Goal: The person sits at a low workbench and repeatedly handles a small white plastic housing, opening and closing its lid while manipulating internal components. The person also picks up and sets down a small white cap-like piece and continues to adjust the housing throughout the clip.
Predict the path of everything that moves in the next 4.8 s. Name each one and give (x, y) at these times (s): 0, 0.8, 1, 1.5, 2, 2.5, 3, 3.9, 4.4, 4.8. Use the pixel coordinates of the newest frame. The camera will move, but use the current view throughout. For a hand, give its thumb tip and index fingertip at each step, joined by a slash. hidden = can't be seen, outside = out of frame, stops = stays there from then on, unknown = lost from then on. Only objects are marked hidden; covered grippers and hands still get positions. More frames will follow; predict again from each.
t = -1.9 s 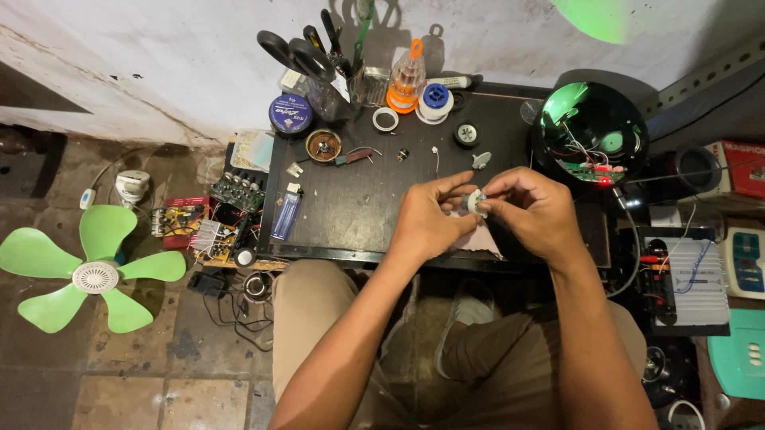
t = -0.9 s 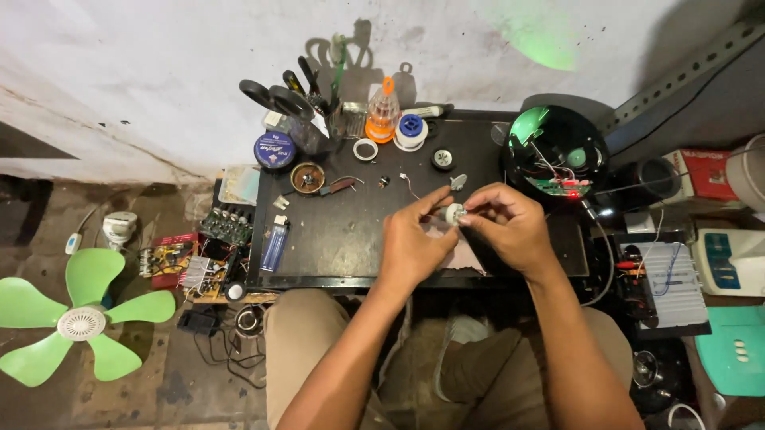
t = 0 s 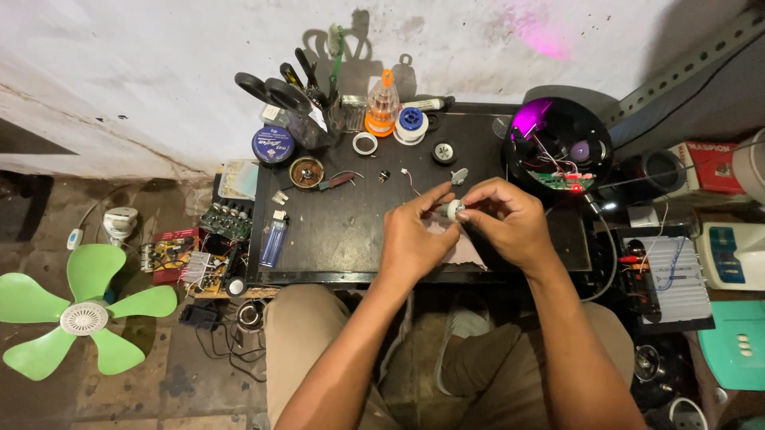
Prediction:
right hand: (457, 213)/(465, 202) (457, 212)/(462, 206) (458, 214)/(460, 209) (463, 209)/(461, 206) (477, 200)/(464, 199) (472, 212)/(461, 202) (473, 212)/(460, 207) (473, 211)/(467, 203) (477, 213)/(465, 205) (489, 197)/(477, 189)

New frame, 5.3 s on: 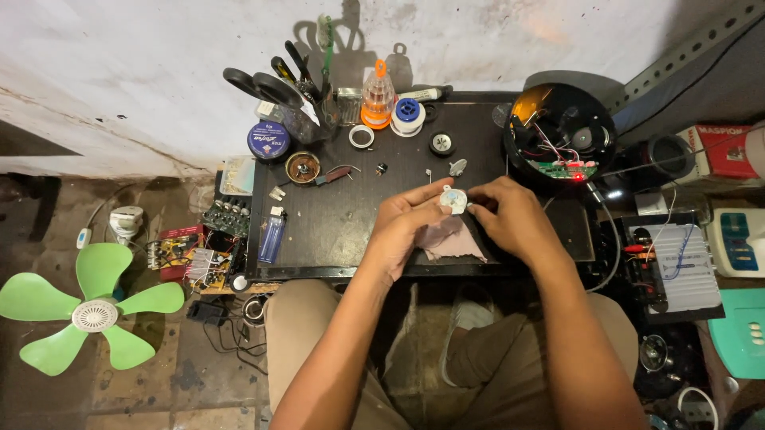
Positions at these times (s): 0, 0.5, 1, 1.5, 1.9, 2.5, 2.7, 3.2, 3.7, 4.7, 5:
tiny white gear: hidden hidden hidden hidden (476, 188) (469, 197) (466, 199) (463, 203) stops
left hand: (448, 214)/(449, 184) (446, 214)/(449, 184) (445, 215)/(447, 186) (450, 216)/(446, 181) (452, 217)/(444, 178) (452, 218)/(445, 176) (452, 218)/(446, 175) (457, 222)/(446, 176) stops
right hand: (474, 209)/(469, 192) (474, 207)/(471, 198) (477, 205)/(474, 200) (481, 187)/(483, 175) (480, 192)/(478, 181) (474, 200)/(474, 188) (470, 200)/(470, 189) (467, 206)/(465, 197) stops

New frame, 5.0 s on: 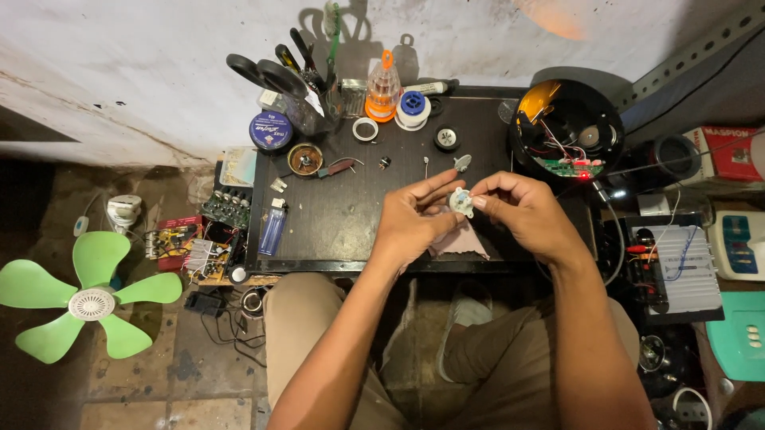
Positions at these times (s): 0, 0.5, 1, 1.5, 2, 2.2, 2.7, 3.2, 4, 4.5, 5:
small round white motor housing: (460, 202) (461, 202) (461, 202) (461, 203) (464, 201) (464, 201) (466, 198) (460, 184) (449, 186) stops
left hand: (464, 221)/(455, 172) (463, 221)/(454, 172) (464, 222)/(454, 173) (464, 222)/(456, 173) (464, 218)/(456, 172) (466, 217)/(457, 173) (463, 212)/(456, 172) (457, 201)/(448, 161) (451, 200)/(438, 165) stops
right hand: (472, 201)/(471, 196) (473, 200)/(471, 194) (472, 198)/(472, 193) (473, 199)/(473, 191) (478, 193)/(476, 186) (474, 195)/(475, 185) (491, 180)/(489, 173) (534, 172)/(537, 165) (465, 179)/(482, 152) (454, 168)/(470, 158) (466, 159)/(465, 156)

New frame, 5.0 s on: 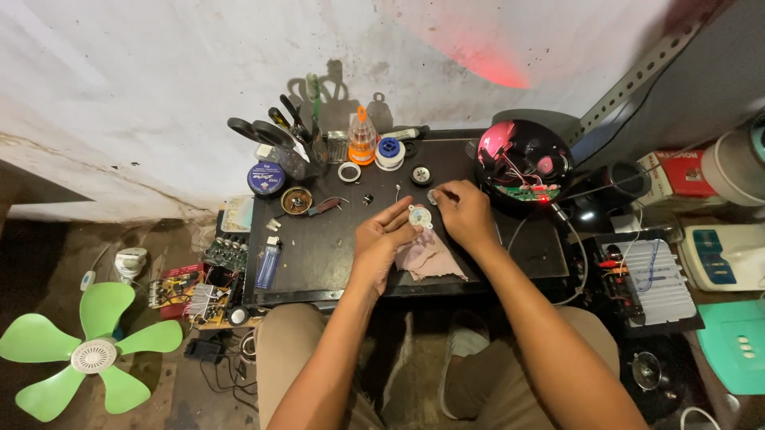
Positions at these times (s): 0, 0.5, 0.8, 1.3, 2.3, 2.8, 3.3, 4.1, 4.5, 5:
small round white motor housing: (420, 217) (428, 220) (430, 220) (432, 221) (437, 225) (435, 220) stops
small grey-white cover plate: (433, 196) (461, 198) (459, 204) (460, 189) (466, 187) (465, 189) (459, 189) (452, 197) stops
left hand: (422, 229)/(411, 199) (431, 236)/(416, 198) (433, 236)/(418, 198) (434, 238)/(419, 198) (437, 241)/(424, 200) (436, 236)/(424, 200) (435, 230)/(422, 200) stops
right hand: (437, 193)/(437, 190) (459, 185)/(457, 187) (456, 191)/(454, 188) (457, 202)/(455, 173) (461, 196)/(461, 175) (458, 201)/(460, 179) (455, 196)/(451, 180) (451, 203)/(443, 188) stops

